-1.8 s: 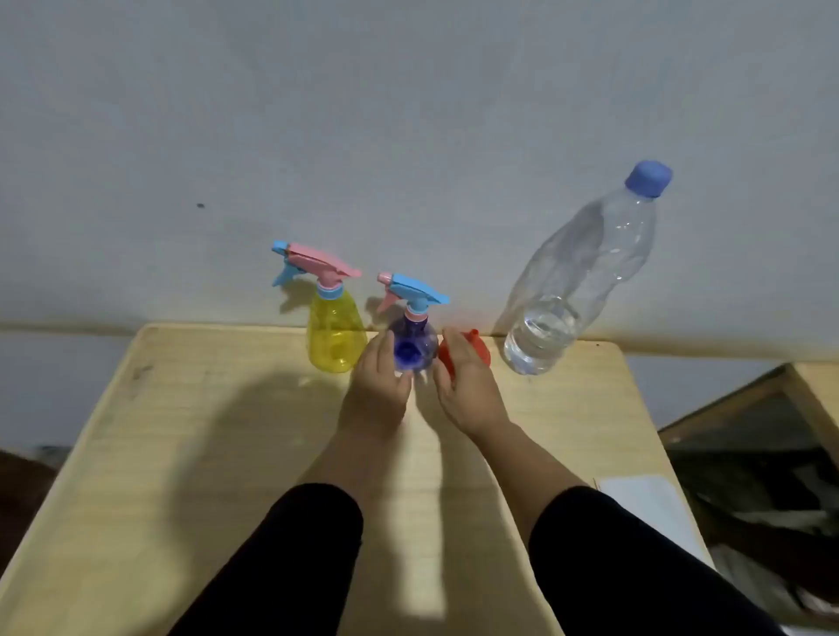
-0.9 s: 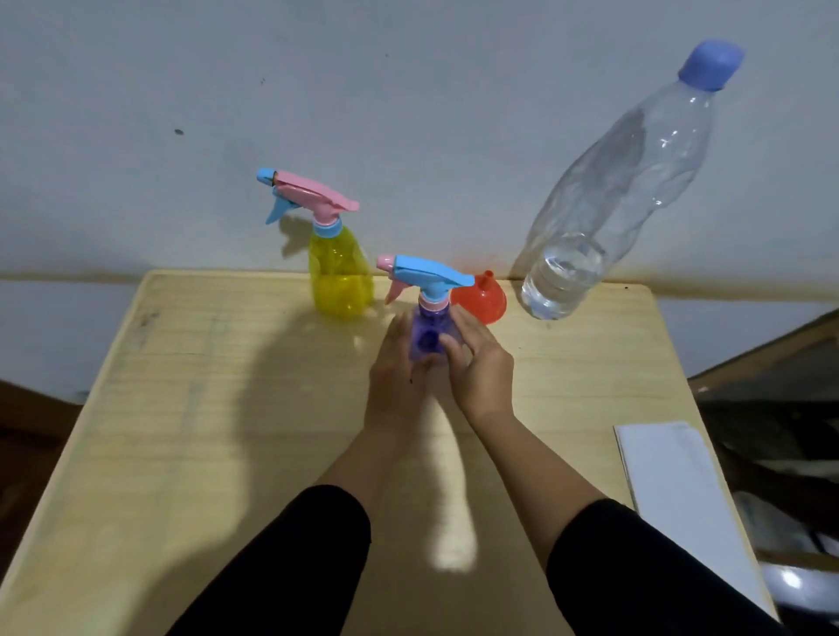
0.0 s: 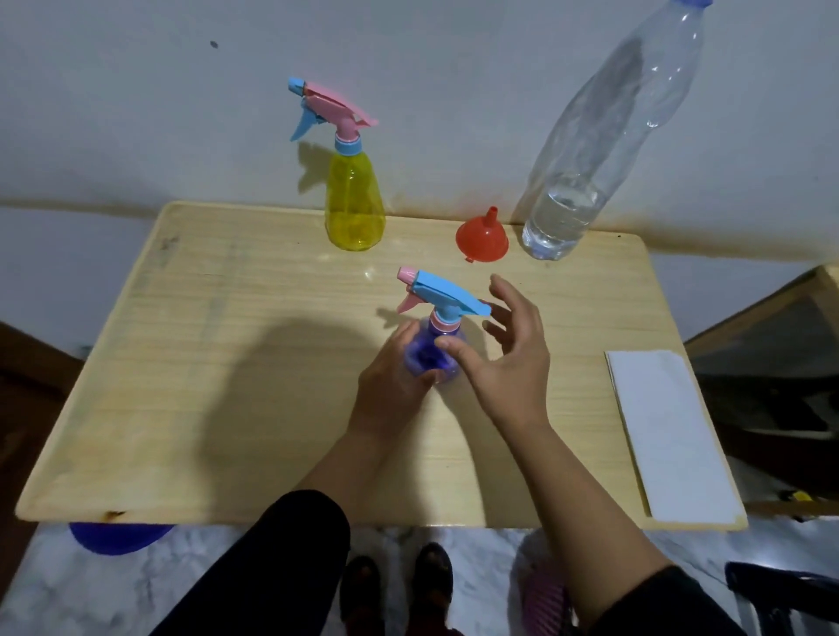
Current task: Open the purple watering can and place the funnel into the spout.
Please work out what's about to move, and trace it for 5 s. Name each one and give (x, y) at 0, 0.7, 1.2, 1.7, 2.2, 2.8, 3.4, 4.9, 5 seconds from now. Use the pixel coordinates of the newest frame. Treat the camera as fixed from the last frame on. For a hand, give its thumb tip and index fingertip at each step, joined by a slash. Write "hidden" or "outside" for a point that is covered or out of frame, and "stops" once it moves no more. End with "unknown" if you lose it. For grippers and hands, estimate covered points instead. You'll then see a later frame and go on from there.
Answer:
blue spray nozzle with pink trigger: (443, 296) (433, 296) (431, 294) (431, 289) (440, 287) (517, 106) (433, 278) (424, 292) (424, 292)
right hand: (442, 338)/(492, 278) (441, 315)/(425, 266) (434, 328)/(413, 272) (441, 318)/(417, 264) (439, 327)/(423, 264) (493, 139)/(531, 74) (417, 294)/(437, 253) (488, 255)/(512, 205) (500, 258)/(528, 201)

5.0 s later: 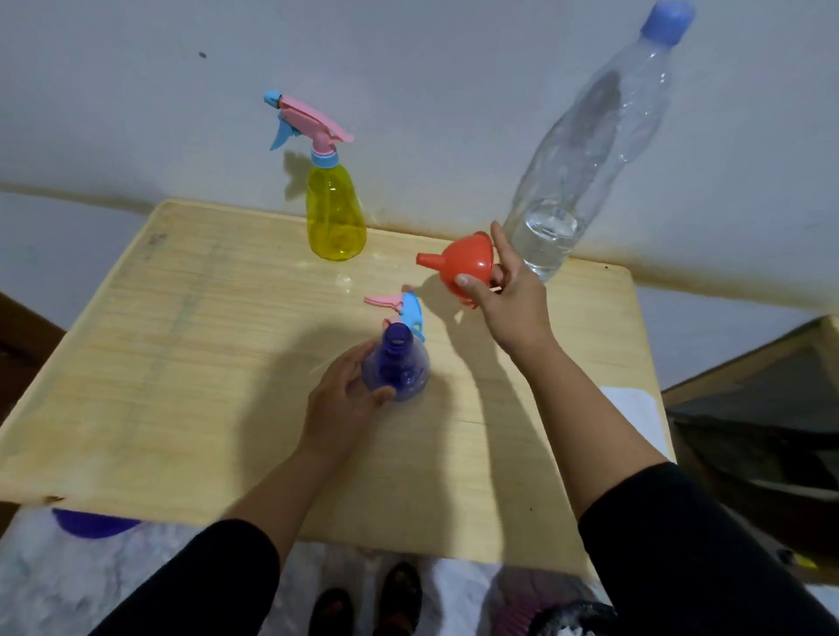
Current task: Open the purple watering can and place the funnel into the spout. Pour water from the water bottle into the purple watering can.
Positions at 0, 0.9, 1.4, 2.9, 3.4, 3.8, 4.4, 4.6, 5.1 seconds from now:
purple spray bottle body: (396, 363) (394, 366) (395, 366) (407, 377) stops
red funnel: (464, 264) (391, 308) (386, 311) (417, 327) stops
large clear water bottle: (593, 157) (593, 157) (593, 157) (593, 157) (593, 157) (601, 164) (606, 204) (602, 268) (579, 378)
blue bottle cap: (667, 21) (667, 21) (667, 21) (667, 21) (667, 21) (658, 30) (685, 62) (704, 101) (705, 220)
left hand: (394, 392)/(378, 346) (388, 393)/(376, 344) (391, 391)/(377, 344) (473, 132)/(443, 83) (648, 6)/outside (646, 109)/outside (639, 154)/(668, 32) (641, 205)/(686, 76) (622, 322)/(668, 205)
right hand: (459, 280)/(494, 225) (395, 338)/(391, 301) (393, 349)/(383, 327) (607, 181)/(652, 149) (736, 6)/outside (662, 41)/outside (675, 77)/(701, 25) (686, 119)/(722, 65) (663, 233)/(720, 185)

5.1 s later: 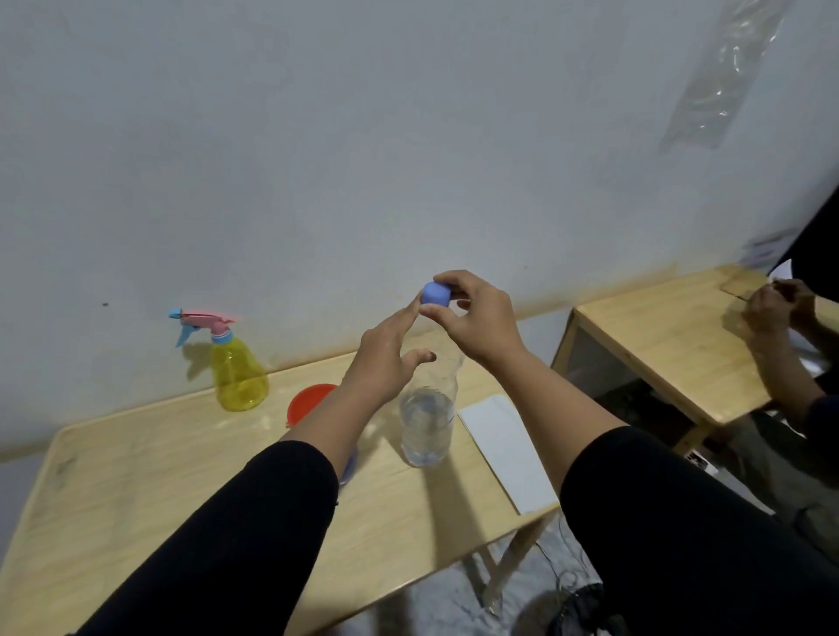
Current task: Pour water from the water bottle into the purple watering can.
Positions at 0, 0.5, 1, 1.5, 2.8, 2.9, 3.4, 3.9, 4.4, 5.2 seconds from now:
purple spray bottle body: (349, 468) (349, 468) (349, 468) (349, 468) (349, 468) (349, 468) (349, 468) (349, 468) (334, 457) (333, 457)
large clear water bottle: (430, 387) (434, 375) (435, 375) (435, 373) (434, 373) (436, 372) (417, 362) (391, 365) (443, 389) (454, 387)
blue bottle cap: (435, 295) (434, 289) (442, 284) (439, 287) (467, 473) stops
left hand: (432, 349)/(422, 293) (441, 338)/(418, 290) (443, 341)/(416, 300) (443, 343)/(418, 298) (438, 345)/(413, 302) (438, 345)/(416, 302) (394, 328)/(370, 296) (321, 466)/(279, 471) (341, 462)/(311, 454) (342, 459)/(313, 453)
right hand: (421, 306)/(433, 281) (429, 293)/(431, 264) (421, 292)/(419, 266) (426, 301)/(414, 269) (458, 406)/(492, 357) (435, 381)/(493, 320) (388, 349)/(427, 283) (362, 352)/(351, 286) (397, 391)/(350, 341) (408, 401)/(350, 367)

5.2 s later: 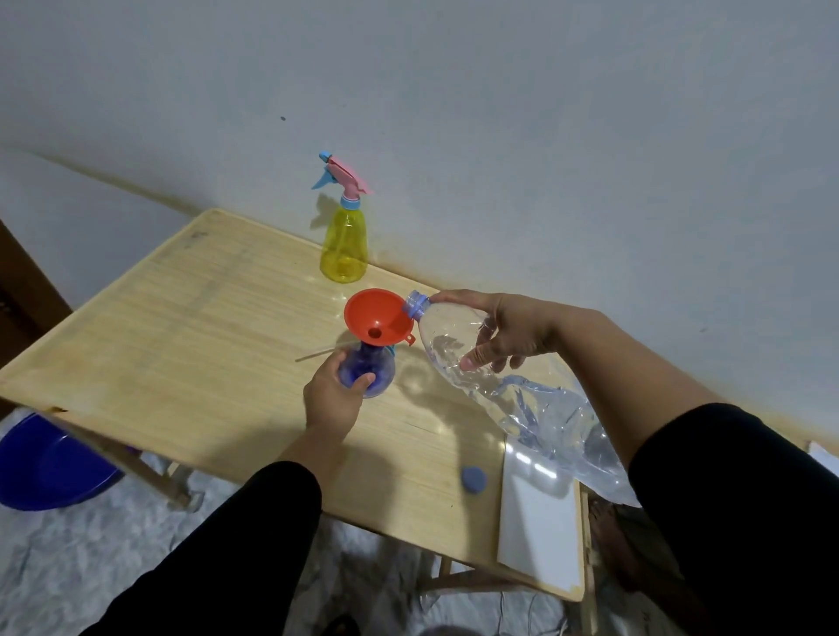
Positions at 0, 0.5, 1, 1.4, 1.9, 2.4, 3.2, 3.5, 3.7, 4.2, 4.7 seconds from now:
large clear water bottle: (518, 389) (519, 382) (517, 379) (518, 372) (520, 371) (513, 378) (520, 325) (524, 330) (539, 327) stops
right hand: (460, 366)/(429, 295) (469, 366)/(429, 303) (463, 369)/(427, 301) (466, 366)/(427, 303) (470, 365)/(429, 303) (461, 354)/(432, 281) (511, 295)/(597, 252) (518, 304)/(606, 279) (522, 330)/(609, 318) (354, 343)/(384, 320) (381, 342)/(390, 330)

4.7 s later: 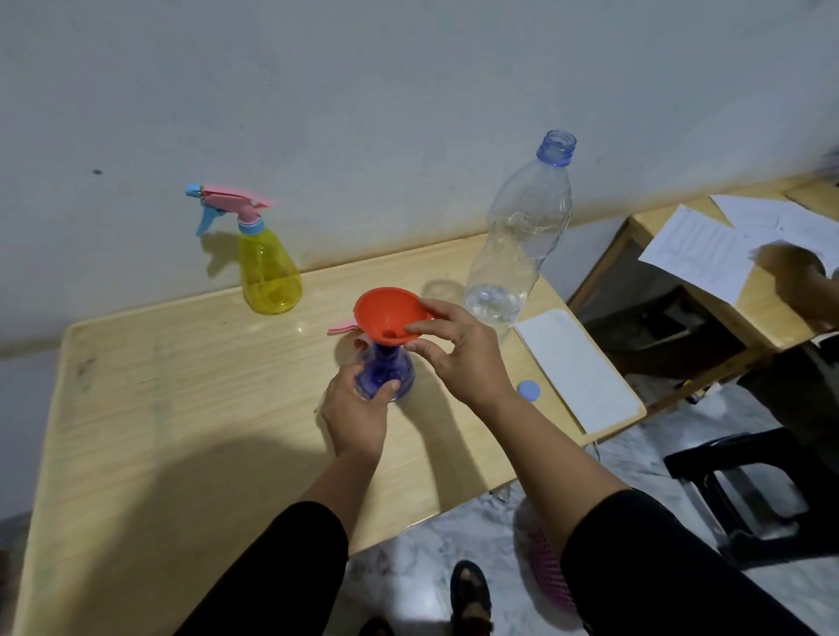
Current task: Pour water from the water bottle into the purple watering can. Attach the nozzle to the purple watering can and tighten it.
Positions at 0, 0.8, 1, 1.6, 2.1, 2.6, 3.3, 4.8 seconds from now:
blue spray nozzle with pink trigger: (347, 330) (347, 330) (347, 330) (347, 330) (366, 329) (359, 334) (359, 277) (379, 311)
red funnel: (389, 316) (397, 266) (406, 285) (409, 296) (409, 286) stops
right hand: (408, 341)/(406, 326) (415, 275)/(412, 267) (424, 287)/(418, 285) (409, 301)/(433, 283) (361, 328)/(368, 308) (357, 326)/(364, 304) (364, 269)/(364, 249) (375, 318)/(360, 297)

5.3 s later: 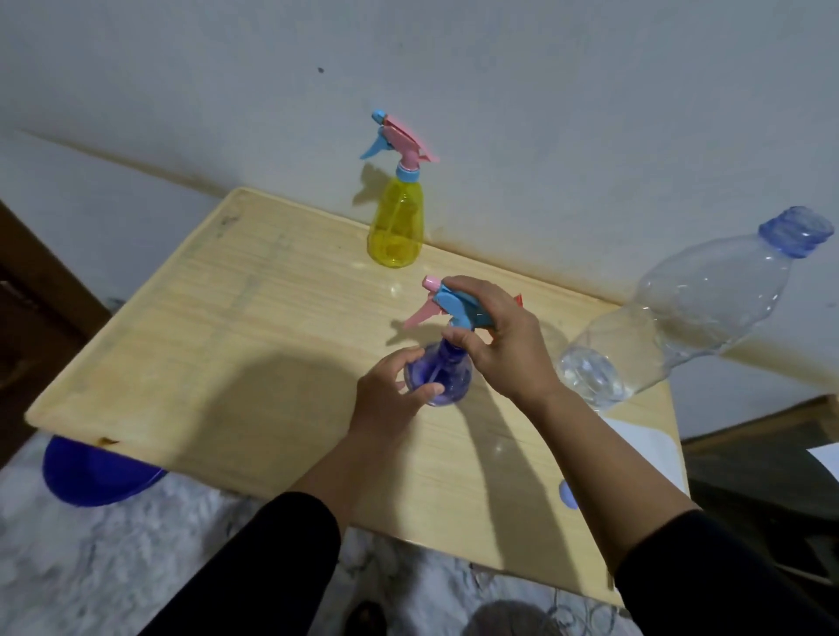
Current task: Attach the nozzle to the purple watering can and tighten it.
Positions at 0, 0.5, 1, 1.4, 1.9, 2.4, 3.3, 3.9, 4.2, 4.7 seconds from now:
blue spray nozzle with pink trigger: (458, 307) (464, 301) (454, 316) (452, 313) (455, 315) (455, 314) (454, 316) (454, 316) (452, 313) (470, 274)
left hand: (440, 385)/(428, 349) (441, 386)/(423, 348) (441, 384)/(423, 352) (438, 384)/(422, 350) (442, 385)/(425, 349) (444, 385)/(429, 350) (446, 384)/(427, 352) (449, 383)/(422, 355) (449, 382)/(424, 351) (307, 370)/(298, 360)
right hand: (451, 327)/(445, 284) (451, 332)/(450, 278) (456, 344)/(448, 292) (454, 344)/(448, 289) (452, 349)/(449, 292) (449, 349)/(449, 291) (448, 349)/(451, 290) (447, 349)/(450, 291) (447, 343)/(449, 287) (445, 285)/(461, 240)

